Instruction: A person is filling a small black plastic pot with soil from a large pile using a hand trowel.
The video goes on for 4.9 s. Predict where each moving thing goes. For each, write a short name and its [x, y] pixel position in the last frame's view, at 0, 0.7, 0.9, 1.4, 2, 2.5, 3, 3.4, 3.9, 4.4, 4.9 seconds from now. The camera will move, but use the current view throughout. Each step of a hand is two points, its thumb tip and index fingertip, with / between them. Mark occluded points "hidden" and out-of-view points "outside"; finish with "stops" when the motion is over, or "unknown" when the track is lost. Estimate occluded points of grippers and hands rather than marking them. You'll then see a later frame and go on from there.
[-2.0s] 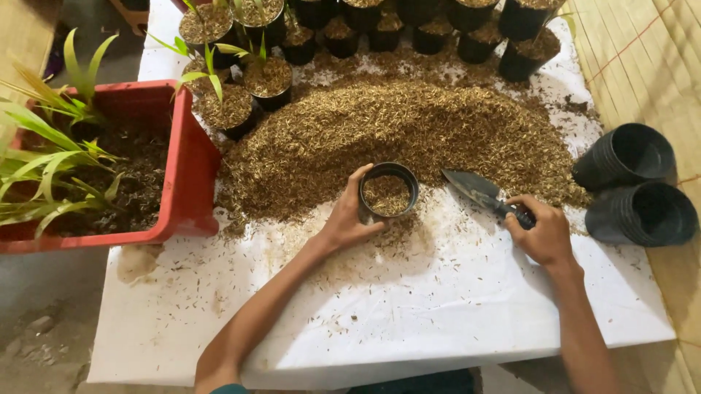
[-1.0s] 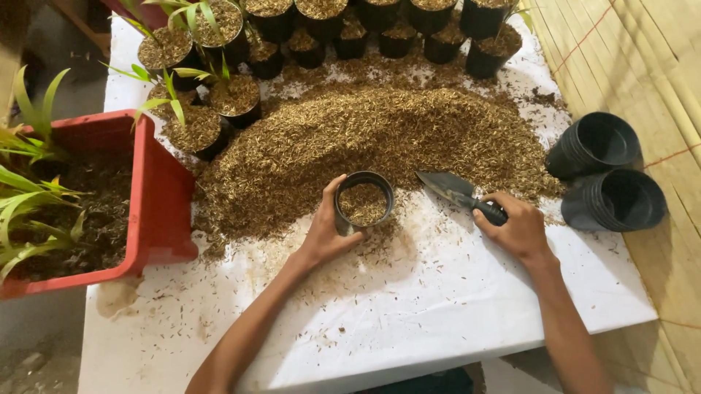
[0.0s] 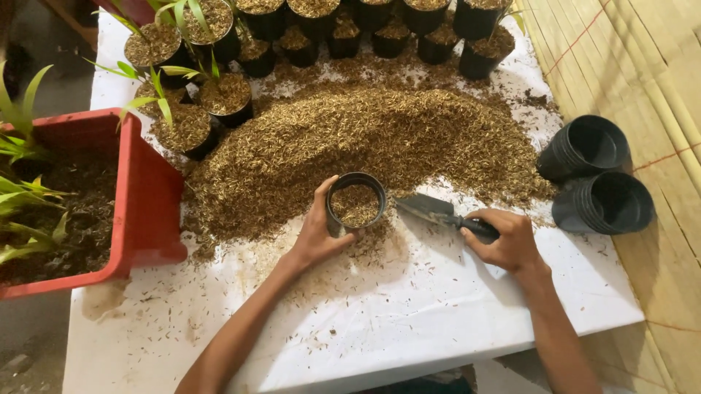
black hand trowel: [446, 216] [452, 198] [456, 194] [415, 173] stops
right hand: [461, 230]/[467, 220] [462, 215]/[470, 205] [463, 213]/[474, 203] [431, 187]/[437, 175] [434, 192]/[437, 180] stops

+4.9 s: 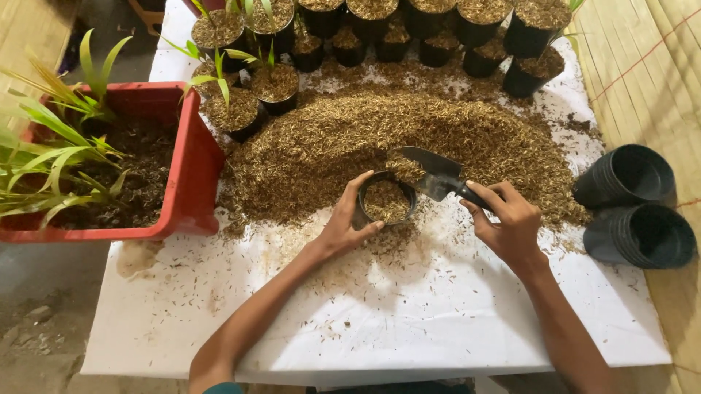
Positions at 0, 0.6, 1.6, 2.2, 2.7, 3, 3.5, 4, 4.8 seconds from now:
black hand trowel: [447, 180] [443, 179] [449, 174] [459, 192] [463, 175] [450, 175] [440, 176] [440, 187] [397, 184]
left hand: [385, 226]/[373, 173] [391, 231]/[369, 180] [368, 219]/[363, 171] [360, 207]/[362, 181] [387, 223]/[367, 176] [386, 223]/[367, 177] [373, 215]/[367, 172] [363, 204]/[370, 173] [389, 230]/[374, 174]
right hand: [466, 199]/[471, 189] [466, 200]/[468, 190] [468, 197]/[473, 184] [478, 200]/[478, 187] [484, 189]/[489, 179] [476, 193]/[479, 182] [464, 194]/[467, 185] [471, 198]/[480, 180] [397, 189]/[404, 178]

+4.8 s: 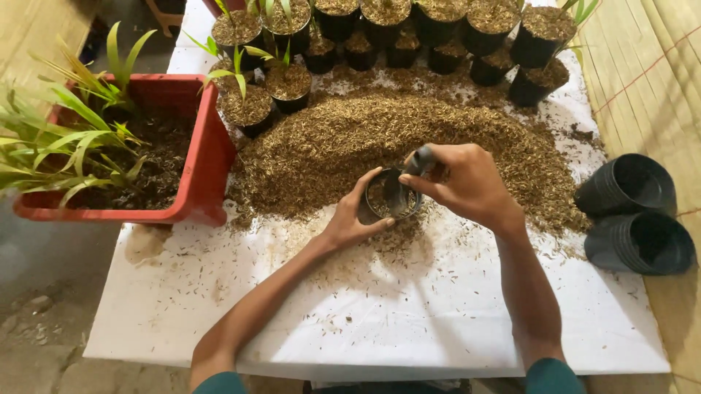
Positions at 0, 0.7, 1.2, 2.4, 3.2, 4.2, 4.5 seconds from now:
right hand: [407, 183]/[413, 173] [399, 181]/[407, 173] [407, 165]/[418, 153] [415, 175]/[421, 166] [413, 181]/[418, 174] [418, 175]/[421, 164] [413, 177]/[415, 166]

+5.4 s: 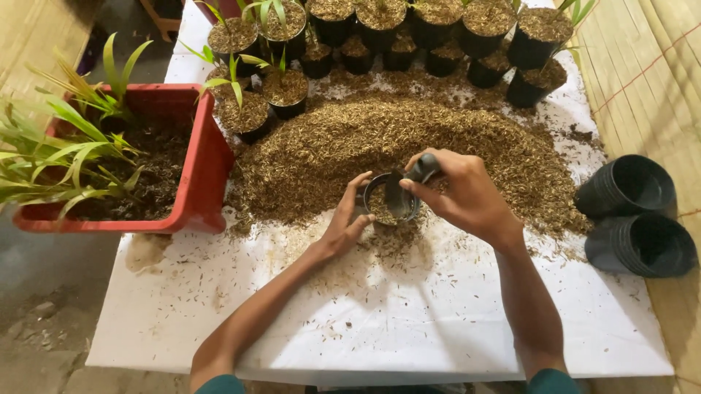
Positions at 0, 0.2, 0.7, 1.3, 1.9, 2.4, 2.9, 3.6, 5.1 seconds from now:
left hand: [377, 219]/[373, 175] [372, 217]/[371, 175] [360, 198]/[375, 178] [366, 203]/[382, 177] [360, 202]/[374, 184] [361, 210]/[372, 174] [369, 215]/[380, 179] [366, 207]/[380, 177] [364, 215]/[376, 180]

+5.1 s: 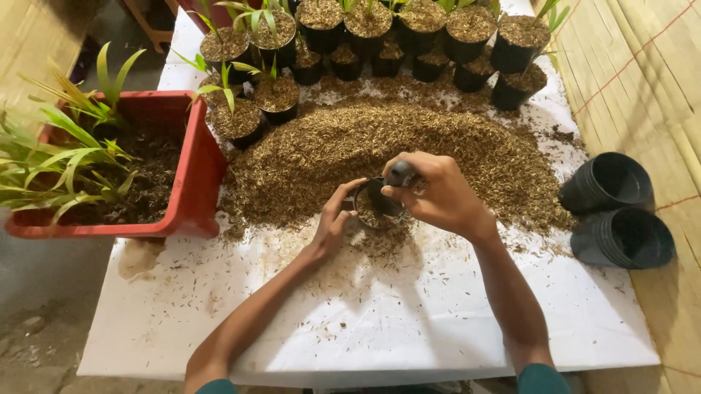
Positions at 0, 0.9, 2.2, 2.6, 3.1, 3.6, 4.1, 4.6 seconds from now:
left hand: [355, 215]/[366, 181] [356, 215]/[374, 180] [355, 218]/[373, 179] [354, 213]/[369, 181] [358, 219]/[364, 186] [366, 225]/[361, 194] stops

